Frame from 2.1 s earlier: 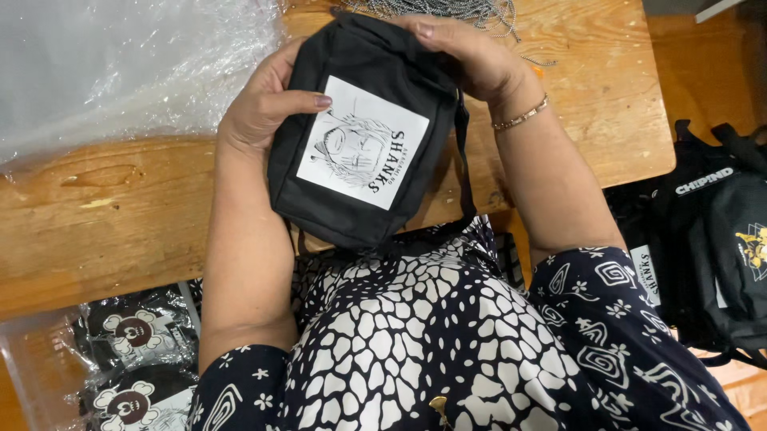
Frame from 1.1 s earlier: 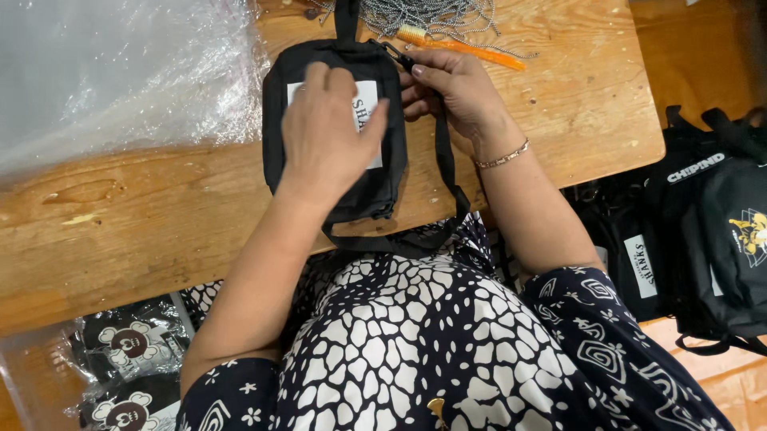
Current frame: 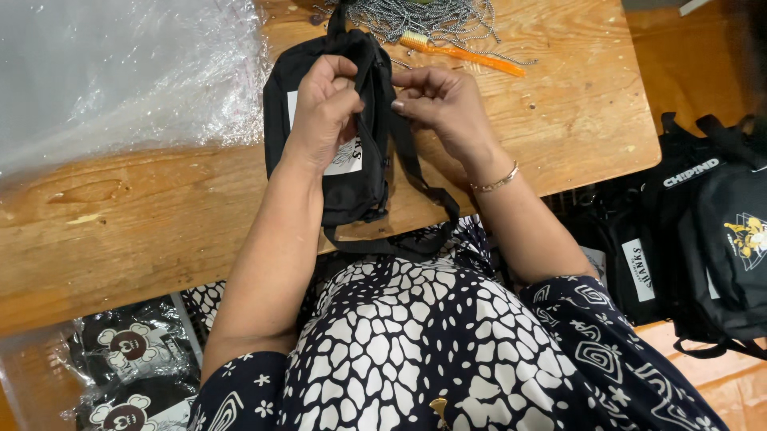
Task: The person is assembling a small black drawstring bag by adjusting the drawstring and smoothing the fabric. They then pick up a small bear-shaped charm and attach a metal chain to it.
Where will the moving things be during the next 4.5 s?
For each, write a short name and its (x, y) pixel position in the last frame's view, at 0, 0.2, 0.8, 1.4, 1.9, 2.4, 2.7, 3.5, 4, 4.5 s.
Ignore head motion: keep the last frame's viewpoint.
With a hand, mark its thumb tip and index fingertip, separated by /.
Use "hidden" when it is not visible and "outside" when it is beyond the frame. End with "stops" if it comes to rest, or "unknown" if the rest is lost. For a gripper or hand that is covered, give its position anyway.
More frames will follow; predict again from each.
left hand: (360, 101)/(353, 76) (361, 100)/(355, 82) (355, 102)/(344, 95) (364, 108)/(359, 92) (352, 94)/(340, 80) (357, 93)/(346, 82) (361, 96)/(352, 86) (347, 87)/(362, 76) (387, 205)/(358, 182) (416, 199)/(351, 120)
right hand: (394, 108)/(394, 82) (378, 112)/(377, 99) (378, 115)/(374, 92) (384, 129)/(394, 128) (372, 117)/(379, 100) (417, 156)/(413, 149) (387, 112)/(384, 104) (359, 97)/(367, 101) (364, 85)/(366, 76) (362, 88)/(364, 87)

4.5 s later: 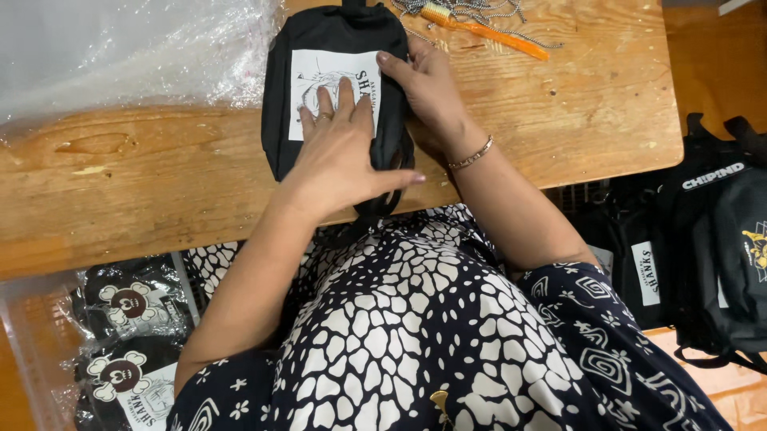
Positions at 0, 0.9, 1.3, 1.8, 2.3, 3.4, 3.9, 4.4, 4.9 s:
small black bag with white Shanks patch: (337, 101) (341, 80) (338, 85) (333, 101) (328, 107) stops
left hand: (424, 177)/(364, 91) (312, 25)/(296, 36) (321, 45)/(309, 49) (356, 85)/(356, 70) (365, 98)/(357, 83) (367, 93)/(360, 88) (370, 97)/(366, 90) (382, 100)/(376, 97) (345, 99)/(342, 62)
right hand: (377, 57)/(379, 57) (384, 186)/(397, 97) (410, 143)/(411, 115) (403, 40)/(414, 20) (382, 81)/(361, 47) (414, 159)/(412, 62) (393, 52)/(394, 16) (392, 12)/(337, 35) (368, 73)/(375, 39)

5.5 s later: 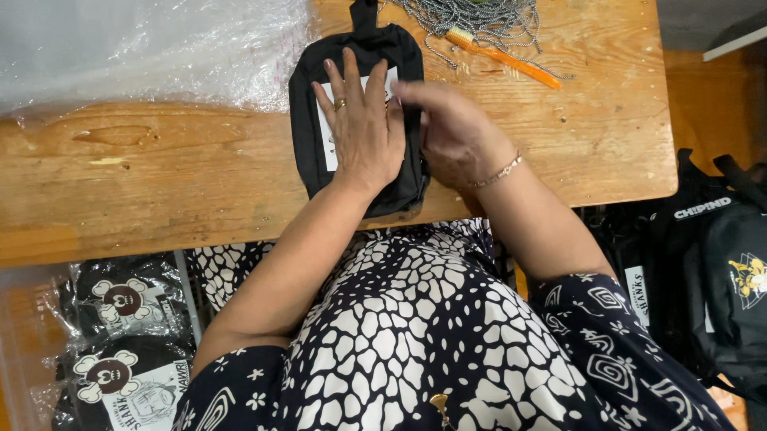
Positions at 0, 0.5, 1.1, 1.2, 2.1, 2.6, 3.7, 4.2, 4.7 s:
small black bag with white Shanks patch: (358, 120) (355, 122) (362, 126) (368, 131) (393, 150) (389, 147) (400, 141) (404, 133) (412, 132)
orange toothbrush: (505, 57) (505, 57) (505, 57) (505, 57) (505, 57) (505, 57) (505, 57) (501, 57) (512, 32)
left hand: (393, 100)/(385, 64) (400, 110)/(380, 59) (399, 102)/(374, 73) (398, 107)/(375, 86) (336, 95)/(326, 96) (333, 98)/(314, 88) (366, 82)/(375, 73) (347, 84)/(324, 79) (350, 71)/(345, 86)
right hand: (393, 90)/(374, 96) (383, 76)/(380, 81) (401, 97)/(412, 63) (409, 99)/(410, 63) (437, 123)/(438, 97) (433, 105)/(440, 76) (438, 81)/(429, 65) (476, 45)/(486, 30) (506, 38)/(498, 27)

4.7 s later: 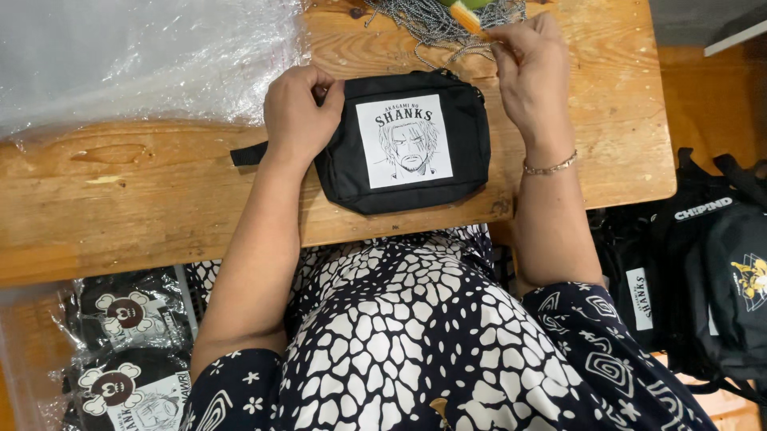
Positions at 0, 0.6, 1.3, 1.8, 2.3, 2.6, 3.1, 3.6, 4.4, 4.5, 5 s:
small black bag with white Shanks patch: (403, 141) (406, 145) (404, 145) (405, 137) (407, 126) (399, 141) (395, 139) (396, 142) (399, 143) (396, 138) (377, 147)
orange toothbrush: (499, 40) (490, 107) (508, 104) (474, 108) (520, 85) (502, 73) stops
left hand: (338, 83)/(334, 98) (338, 93)/(338, 98) (334, 91)/(337, 95) (338, 89)/(335, 99) (335, 86)/(337, 92) (336, 89)/(340, 92) (396, 119)/(378, 76) (401, 138)/(375, 83) (398, 92)/(376, 80) (400, 65)/(375, 72) (375, 63)/(376, 58)
right hand: (493, 45)/(485, 35) (474, 98)/(461, 85) (491, 93)/(481, 83) (463, 101)/(456, 95) (504, 72)/(501, 64) (494, 66)/(483, 58) (368, 163)/(365, 113) (404, 143)/(432, 83) (444, 97)/(445, 69) (446, 86)/(450, 61) (415, 95)/(412, 66)

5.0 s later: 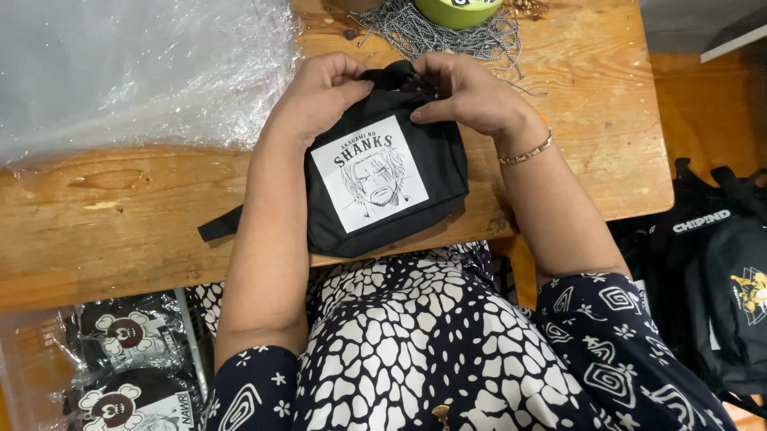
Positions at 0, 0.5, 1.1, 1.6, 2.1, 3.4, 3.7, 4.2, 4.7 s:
left hand: (371, 86)/(372, 81) (371, 87)/(367, 98) (359, 111)/(370, 99) (366, 114)/(368, 112) (367, 129)/(371, 123) (386, 89)/(337, 102) (398, 95)/(383, 112) (396, 96)/(391, 97) (396, 99)/(394, 95)
right hand: (411, 118)/(408, 90) (406, 115)/(395, 66) (407, 121)/(396, 81) (406, 122)/(394, 86) (412, 114)/(401, 76) (414, 101)/(406, 72) (416, 100)/(407, 70) (404, 88)/(402, 71) (402, 87)/(402, 72)

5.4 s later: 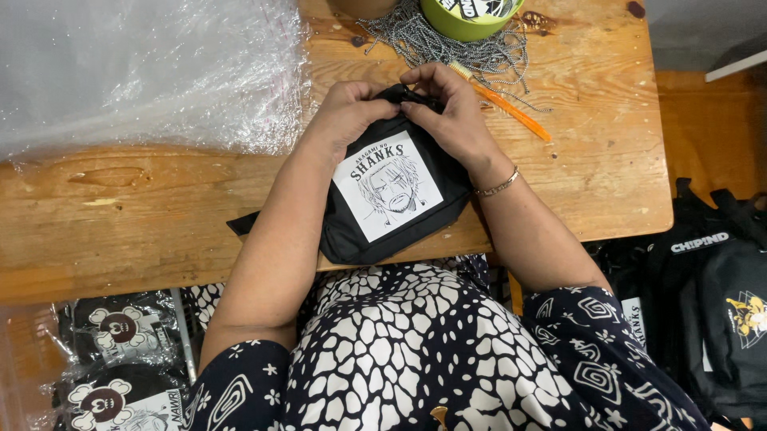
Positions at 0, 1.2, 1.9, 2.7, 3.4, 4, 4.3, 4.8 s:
small black bag with white Shanks patch: (387, 180) (396, 171) (371, 166) (369, 157) (368, 152) (367, 153) (368, 151) (368, 147)
left hand: (398, 112)/(397, 101) (393, 129)/(372, 118) (396, 115)/(374, 80) (400, 116)/(392, 69) (376, 119)/(365, 73) (375, 122)/(358, 60) (361, 116)/(343, 49) (361, 116)/(352, 48)
right hand: (405, 105)/(406, 82) (434, 100)/(429, 70) (404, 114)/(405, 67) (397, 114)/(397, 75) (374, 155)/(379, 97) (366, 150)/(381, 90) (338, 190)/(329, 148) (351, 182)/(355, 114)

